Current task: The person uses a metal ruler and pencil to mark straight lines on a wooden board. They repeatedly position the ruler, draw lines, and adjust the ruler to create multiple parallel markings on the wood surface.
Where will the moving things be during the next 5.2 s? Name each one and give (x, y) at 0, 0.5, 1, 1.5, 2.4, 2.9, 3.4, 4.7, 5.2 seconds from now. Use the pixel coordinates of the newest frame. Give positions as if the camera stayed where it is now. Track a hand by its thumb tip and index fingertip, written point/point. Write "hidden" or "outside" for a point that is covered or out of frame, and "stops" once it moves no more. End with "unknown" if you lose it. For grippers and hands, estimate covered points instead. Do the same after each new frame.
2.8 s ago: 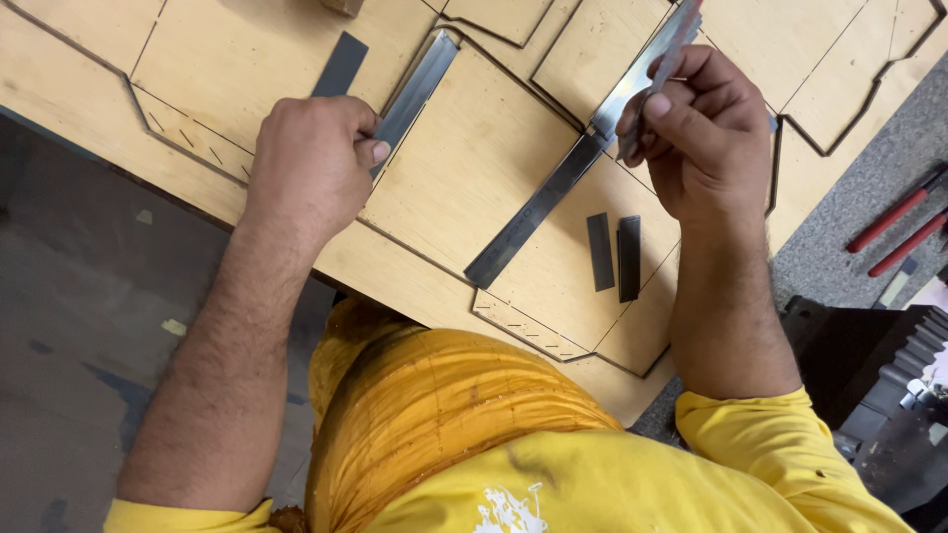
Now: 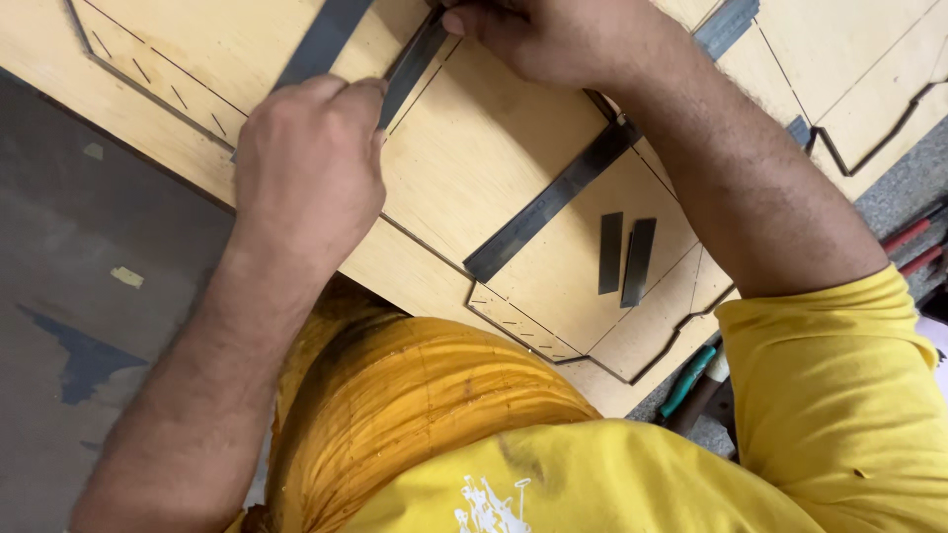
red-brown pencil-like marking tool: hidden hidden (536, 19) (460, 72) (458, 100) (454, 133) (549, 64) (614, 50) (606, 59)
long steel rule strip: (410, 71) (412, 80) (402, 69) (359, 113) (351, 103) (358, 97) (390, 91) (202, 15) (202, 15)
long steel rule strip: (314, 56) (314, 56) (314, 56) (314, 56) (314, 56) (314, 56) (314, 56) (318, 50) (426, 63)
left hand: (377, 130)/(375, 86) (355, 146)/(367, 115) (361, 139)/(369, 112) (359, 131)/(362, 113) (351, 129)/(362, 117) (346, 136)/(359, 133) (358, 130)/(367, 116) (295, 116)/(251, 106) (389, 124)/(381, 101)

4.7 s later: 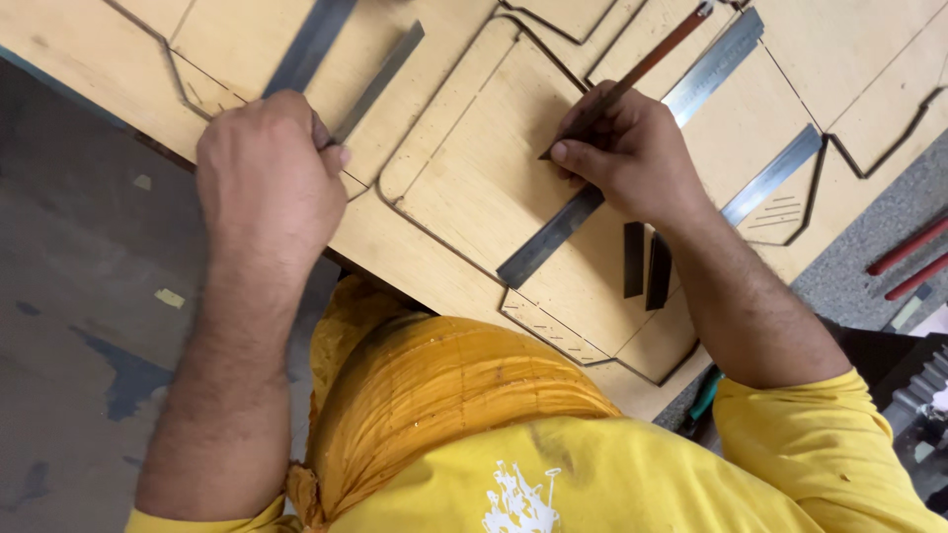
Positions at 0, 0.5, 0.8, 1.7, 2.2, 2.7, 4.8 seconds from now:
red-brown pencil-like marking tool: (628, 80) (622, 87) (617, 90) (518, 68) (553, 89) hidden hidden
long steel rule strip: (370, 92) (463, 99) (462, 99) (457, 104) (457, 104) (462, 103) (451, 103)
left hand: (350, 148)/(315, 142) (431, 152)/(424, 133) (432, 140)/(429, 120) (429, 135)/(429, 127) (428, 135)/(426, 131) (426, 138)/(428, 131) (427, 134)/(422, 124)
right hand: (562, 147)/(571, 140) (561, 145)/(569, 135) (559, 145)/(568, 135) (504, 88)/(507, 78) (501, 91)/(507, 85) unknown

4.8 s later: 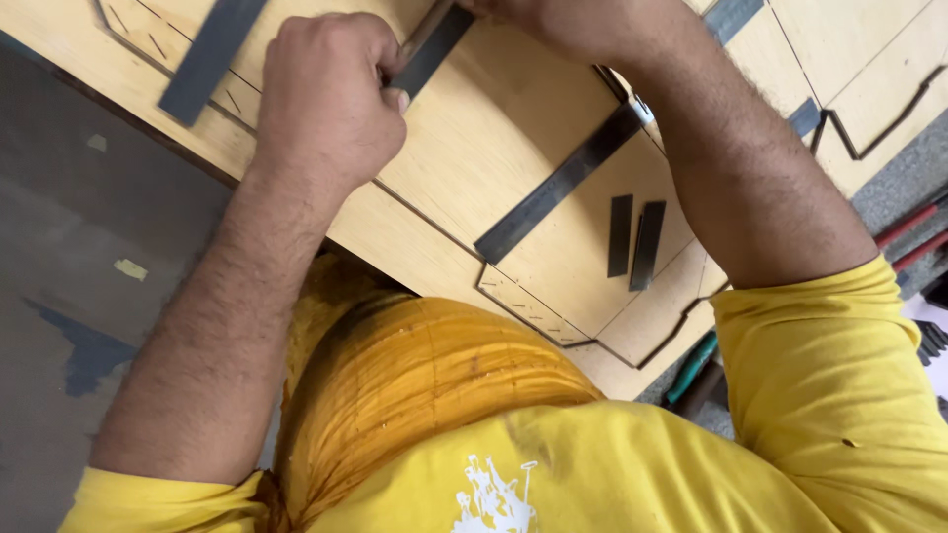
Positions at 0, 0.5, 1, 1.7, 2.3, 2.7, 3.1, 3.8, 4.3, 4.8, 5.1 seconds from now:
red-brown pencil-like marking tool: hidden hidden (489, 57) (464, 77) (477, 141) (564, 120) (685, 89) (723, 195) (689, 312) (777, 321) (831, 350)
long steel rule strip: (430, 53) (411, 79) (398, 96) (381, 101) (384, 102) (400, 90) (196, 41) outside outside (351, 82) (351, 82)
long dark steel rule strip: (560, 182) (560, 182) (560, 182) (560, 182) (560, 182) (560, 182) (560, 182) (560, 182) (560, 182) (578, 170) (582, 167)
left hand: (402, 89)/(396, 75) (363, 122)/(369, 99) (373, 122)/(373, 107) (380, 123)/(378, 108) (371, 124)/(377, 121) (367, 120)/(377, 105) (191, 97)/(175, 69) (248, 70)/(195, 15) (245, 47)/outside (550, 240)/(537, 194) (545, 231)/(539, 200)

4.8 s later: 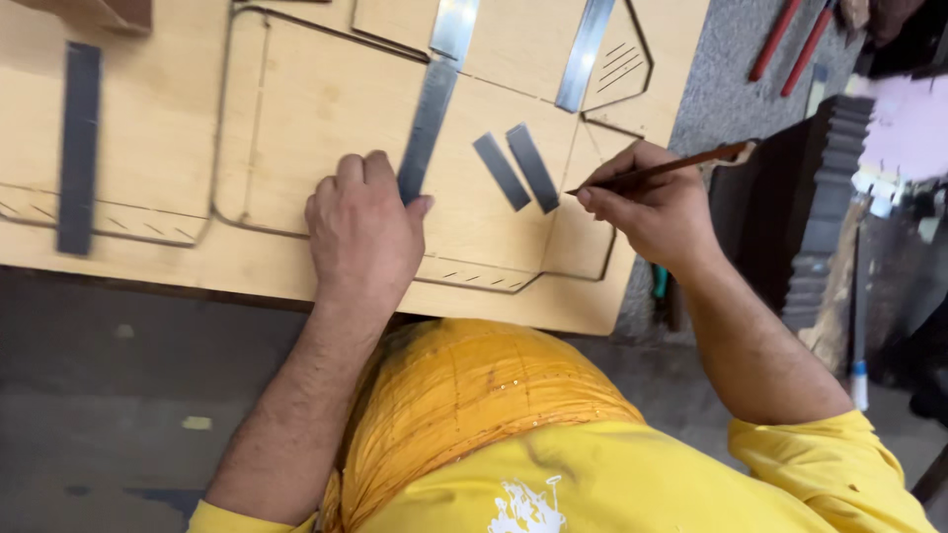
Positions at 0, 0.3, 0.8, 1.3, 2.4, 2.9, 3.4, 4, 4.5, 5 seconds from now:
red-brown pencil-like marking tool: (659, 167) (722, 166) (727, 166) (684, 151) (643, 57) (638, 54) (616, 61) (549, 54) (502, 56) (462, 71)
long dark steel rule strip: (424, 136) (434, 133) (454, 146) (364, 129) (347, 152) (405, 130) stops
left hand: (422, 204)/(386, 172) (424, 201)/(400, 178) (431, 214)/(422, 185) (358, 183)/(352, 176) (338, 197)/(312, 203) (402, 186)/(378, 186) (397, 185)/(382, 181) stops
right hand: (587, 193)/(602, 185) (643, 203)/(652, 193) (649, 210)/(655, 198) (616, 195)/(624, 184) (577, 119)/(582, 100) (574, 122)/(580, 104) (560, 127)/(564, 110) (495, 111)/(496, 99) (463, 109)/(462, 101) (438, 117)/(438, 108)

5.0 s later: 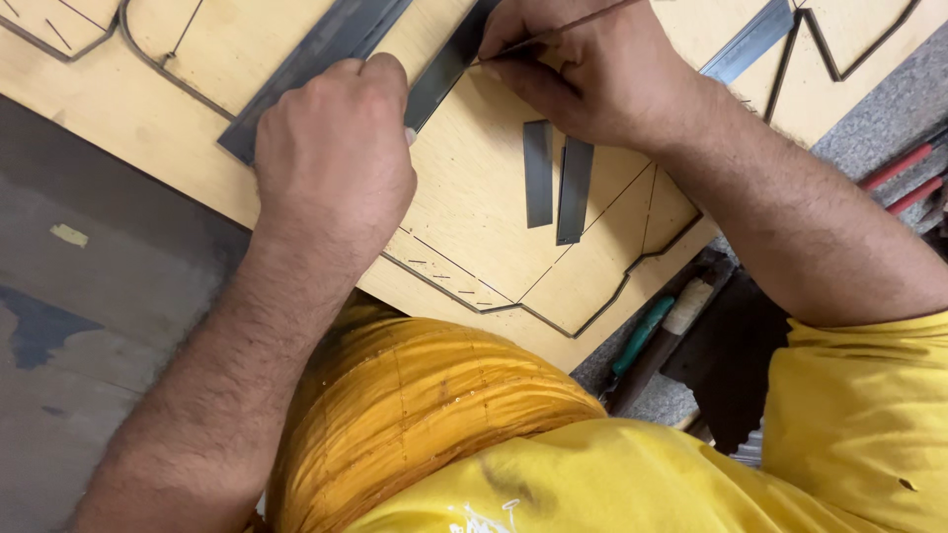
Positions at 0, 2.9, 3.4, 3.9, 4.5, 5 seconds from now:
red-brown pencil-like marking tool: (563, 27) hidden hidden hidden (490, 100) (484, 108)
long dark steel rule strip: (447, 67) (438, 94) (444, 83) (431, 87) (402, 124) (401, 126)
left hand: (395, 124)/(378, 113) (368, 157)/(366, 140) (384, 161)/(366, 143) (384, 150)/(368, 138) (361, 151)/(371, 140) (369, 142)/(371, 134)

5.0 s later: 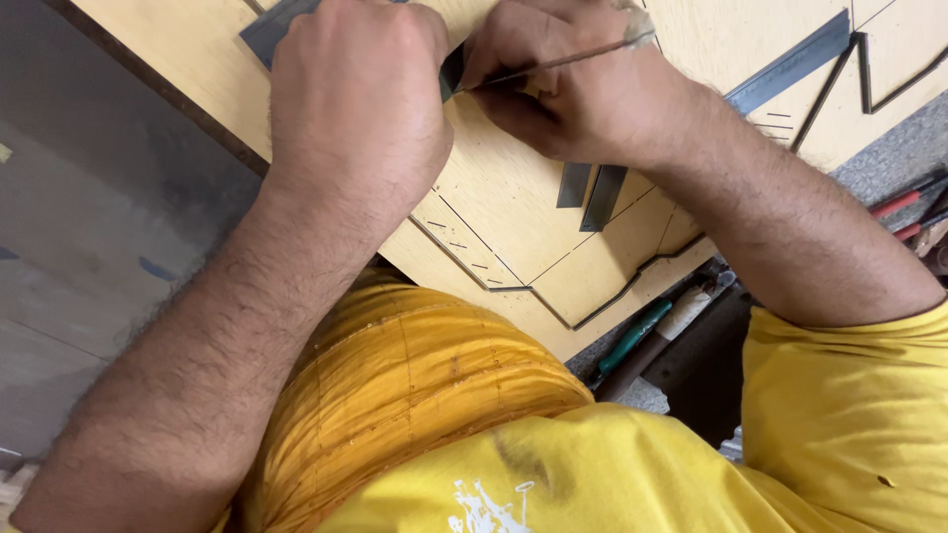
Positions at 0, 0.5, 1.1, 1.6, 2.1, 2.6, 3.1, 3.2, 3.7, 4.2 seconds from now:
red-brown pencil-like marking tool: (551, 64) (594, 26) outside outside outside outside outside outside (637, 15) hidden
long dark steel rule strip: (455, 67) (472, 53) outside outside outside stops
long dark steel rule strip: outside outside outside outside outside outside (542, 0) (541, 5) (546, 0) (554, 1)
left hand: (411, 80)/(416, 70) (408, 84)/(420, 73) outside outside (419, 50)/(409, 30) (443, 80)/(423, 68) (427, 56)/outside (428, 59)/outside (448, 46)/outside (443, 49)/outside
right hand: (478, 100)/(492, 85) outside (554, 53)/(568, 41) (553, 51)/(571, 38) outside outside (575, 16)/(582, 0) (575, 20)/(579, 5) (566, 27)/(580, 10) outside

